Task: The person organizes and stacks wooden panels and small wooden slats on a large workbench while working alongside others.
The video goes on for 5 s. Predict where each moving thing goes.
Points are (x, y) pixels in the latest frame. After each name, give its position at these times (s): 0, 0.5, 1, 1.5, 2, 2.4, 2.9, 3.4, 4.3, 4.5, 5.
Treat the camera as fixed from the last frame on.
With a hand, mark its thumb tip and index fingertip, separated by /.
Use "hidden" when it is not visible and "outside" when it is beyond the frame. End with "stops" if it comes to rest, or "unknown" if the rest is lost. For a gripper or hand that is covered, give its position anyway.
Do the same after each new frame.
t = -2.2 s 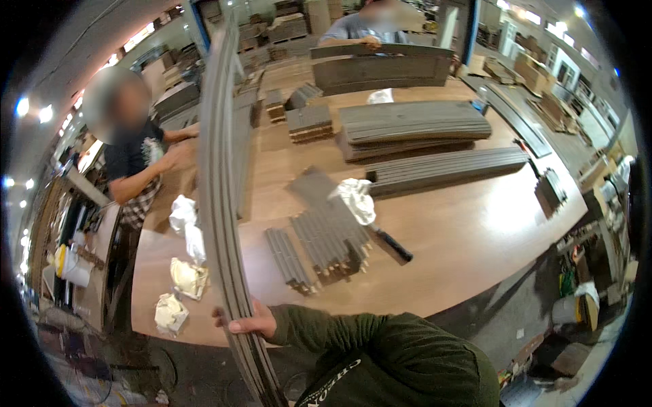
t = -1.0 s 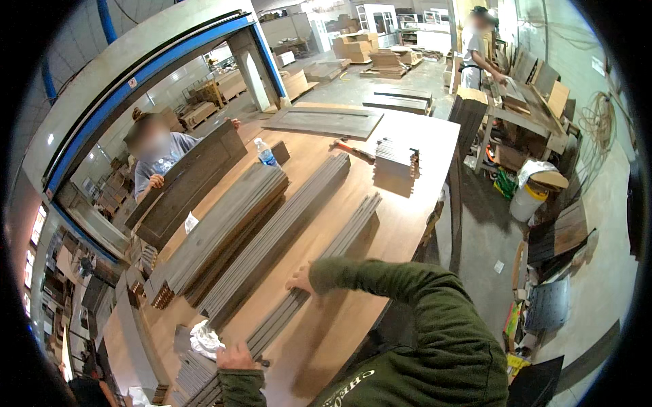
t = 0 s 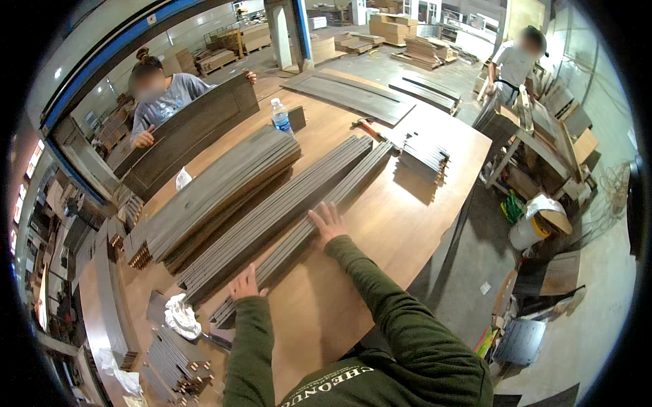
bundle of long grey slats: (300, 236) (293, 224) (298, 224) (285, 226) (285, 226) (285, 226) (285, 226) (285, 226) hidden hidden hidden
long grey wooden slat: hidden hidden (302, 230) (256, 220) (414, 171) (330, 248) (301, 218) (290, 231) hidden hidden hidden
left hand: (266, 290)/(250, 266) (238, 295)/(223, 272) (231, 301)/(223, 295) (171, 299)/(151, 298) (299, 315)/(285, 280) (266, 349)/(250, 337) (251, 289)/(245, 279) (258, 363)/(254, 359) (152, 345)/(143, 349) (142, 347)/(136, 355) (150, 344)/(139, 344)
right hand: (315, 242)/(312, 210) (306, 239)/(304, 206) (309, 232)/(312, 214) (303, 197)/(298, 190) (342, 170)/(327, 177) (348, 228)/(339, 230) (290, 254)/(309, 228) (311, 242)/(322, 221) (306, 346)/(307, 331) (301, 353)/(308, 338) (306, 352)/(309, 339)

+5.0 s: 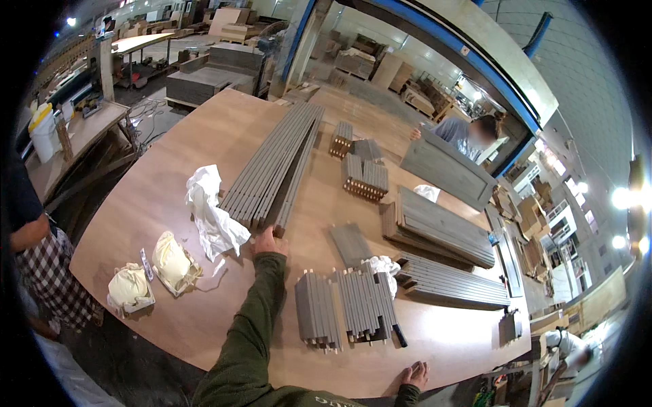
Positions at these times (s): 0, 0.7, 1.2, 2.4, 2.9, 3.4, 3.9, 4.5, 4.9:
bundle of long grey slats: (296, 168) (298, 168) (302, 169) (235, 345) (311, 288) (434, 357) (467, 327) (464, 308) (451, 310)
right hand: (409, 370)/(420, 364) (408, 370)/(420, 364) (404, 370)/(416, 364) (248, 346)/(229, 353) (316, 357)/(272, 353) (453, 366)/(437, 347) (468, 334)/(475, 330) (467, 322)/(482, 300) (468, 320)/(482, 300)

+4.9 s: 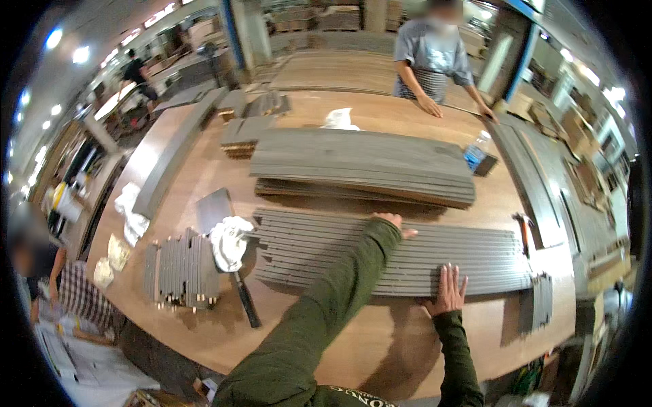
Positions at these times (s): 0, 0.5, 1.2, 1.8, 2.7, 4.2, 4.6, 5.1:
bundle of long grey slats: (397, 282) (388, 280) (423, 264) hidden hidden hidden hidden hidden
long grey grooved slat: hidden hidden (435, 285) (426, 293) (494, 352) (376, 314) (386, 306) (389, 316)
short grey rail with dowels: hidden hidden hidden hidden (518, 366) (512, 317) (542, 314) (519, 322)
left hand: (414, 233)/(394, 221) (401, 228)/(382, 220) (393, 308)/(401, 273) (402, 289)/(410, 280) (493, 378)/(507, 352) (479, 314)/(478, 307) (364, 310)/(363, 297) (383, 236)/(376, 208)
right hand: (427, 301)/(447, 268) (408, 297)/(425, 265) (436, 325)/(459, 307) (516, 328)/(526, 325) (533, 362)/(542, 352) (499, 319)/(528, 306) (527, 310)/(544, 307) (506, 318)/(527, 315)

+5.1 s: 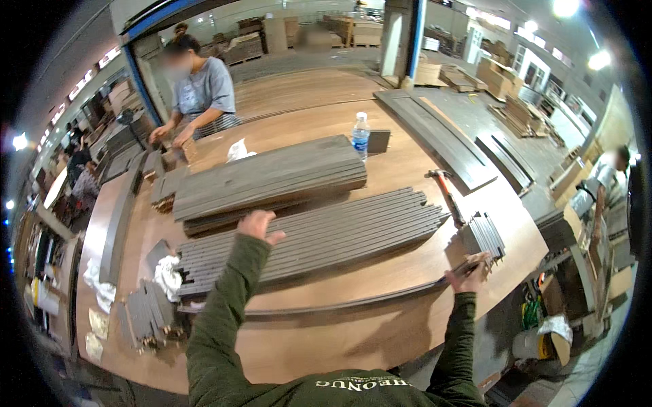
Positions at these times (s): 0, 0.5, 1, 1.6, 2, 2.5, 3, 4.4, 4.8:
short grey rail with dowels: (469, 268) (473, 269) (468, 259) (470, 265) (470, 267) (466, 265) (470, 259) (497, 242) (498, 249)
thin grey wooden panel: (267, 171) (272, 184) (352, 269) (355, 293) (362, 289) (358, 300) (319, 289) (365, 270) (363, 269)
left hand: (284, 236)/(271, 215) (254, 213)/(251, 206) (273, 270)/(278, 265) (300, 295)/(299, 291) (307, 292)/(306, 287) (315, 299)/(310, 295) (206, 292)/(185, 280) (184, 321)/(172, 321) (176, 312)/(167, 309)
right hand: (453, 269)/(475, 258) (445, 275)/(472, 260) (456, 266)/(471, 248) (462, 267)/(474, 250) (465, 254)/(470, 253) (470, 247)/(471, 247) (477, 240)/(476, 239) (509, 225)/(514, 218) (503, 237)/(511, 228)

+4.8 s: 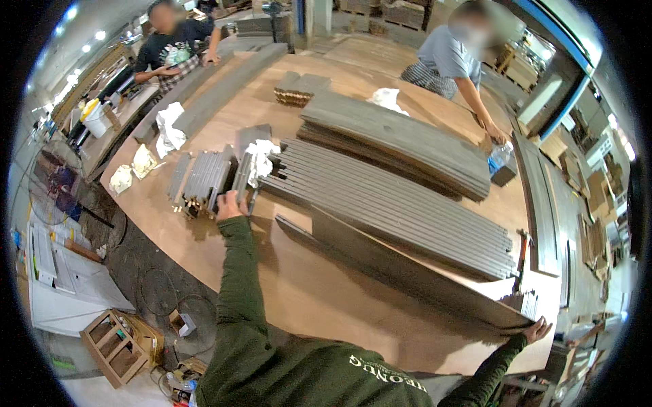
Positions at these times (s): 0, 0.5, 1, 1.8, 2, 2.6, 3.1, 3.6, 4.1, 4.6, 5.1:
thin grey wooden panel: (418, 268) (412, 276) (406, 287) (408, 281) (411, 283) (408, 282) (412, 285) (414, 283) (408, 281) stops
wide grey rail with dowels: (240, 181) (229, 215) (280, 255) (274, 251) (265, 253) (280, 209) (282, 199) (288, 195) (284, 202) (281, 205) (284, 208)
left hand: (241, 199)/(234, 191) (205, 202)/(193, 193) (266, 258)/(275, 224) (253, 247)/(235, 226) (247, 250)/(238, 240) (240, 180)/(253, 177) (253, 171)/(255, 180) (253, 163)/(261, 172) (253, 170)/(260, 178) (261, 178)/(259, 179) (260, 187)/(259, 183)
right hand: (535, 320)/(545, 318) (550, 316)/(549, 312) (546, 318)/(547, 314) stops

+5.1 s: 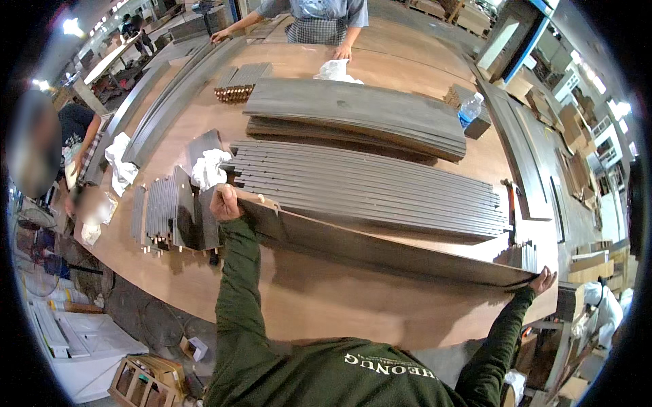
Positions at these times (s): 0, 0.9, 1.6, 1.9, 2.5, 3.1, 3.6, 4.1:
long grey grooved slat: (382, 268) (382, 268) (382, 268) (382, 268) (392, 306) (412, 319) (410, 316) (424, 289)
short grey rail with dowels: (527, 280) (521, 280) (524, 284) (519, 288) (517, 298) (515, 299) (496, 290) (506, 275)
thin grey wooden panel: (399, 255) (406, 261) (405, 261) (396, 267) (416, 296) (436, 299) (425, 296) (442, 282)
wide grey rail with dowels: (255, 214) (236, 215) (246, 217) (236, 227) (248, 254) hidden hidden hidden
long grey wooden slat: hidden hidden hidden hidden (389, 222) (402, 234) (411, 241) (414, 250)
left hand: (224, 196)/(222, 192) (206, 188)/(215, 195) (218, 195)/(224, 194) (202, 206)/(196, 179) (280, 241)/(277, 232) (327, 244)/(328, 232) (350, 249)/(356, 218) (359, 250)/(358, 229)
right hand: (544, 272)/(546, 270) (542, 270)/(542, 266) (544, 275)/(543, 271) (540, 280)/(541, 276) (534, 301)/(542, 300) (520, 316)/(525, 308) (502, 318)/(508, 320) (525, 289)/(527, 282)

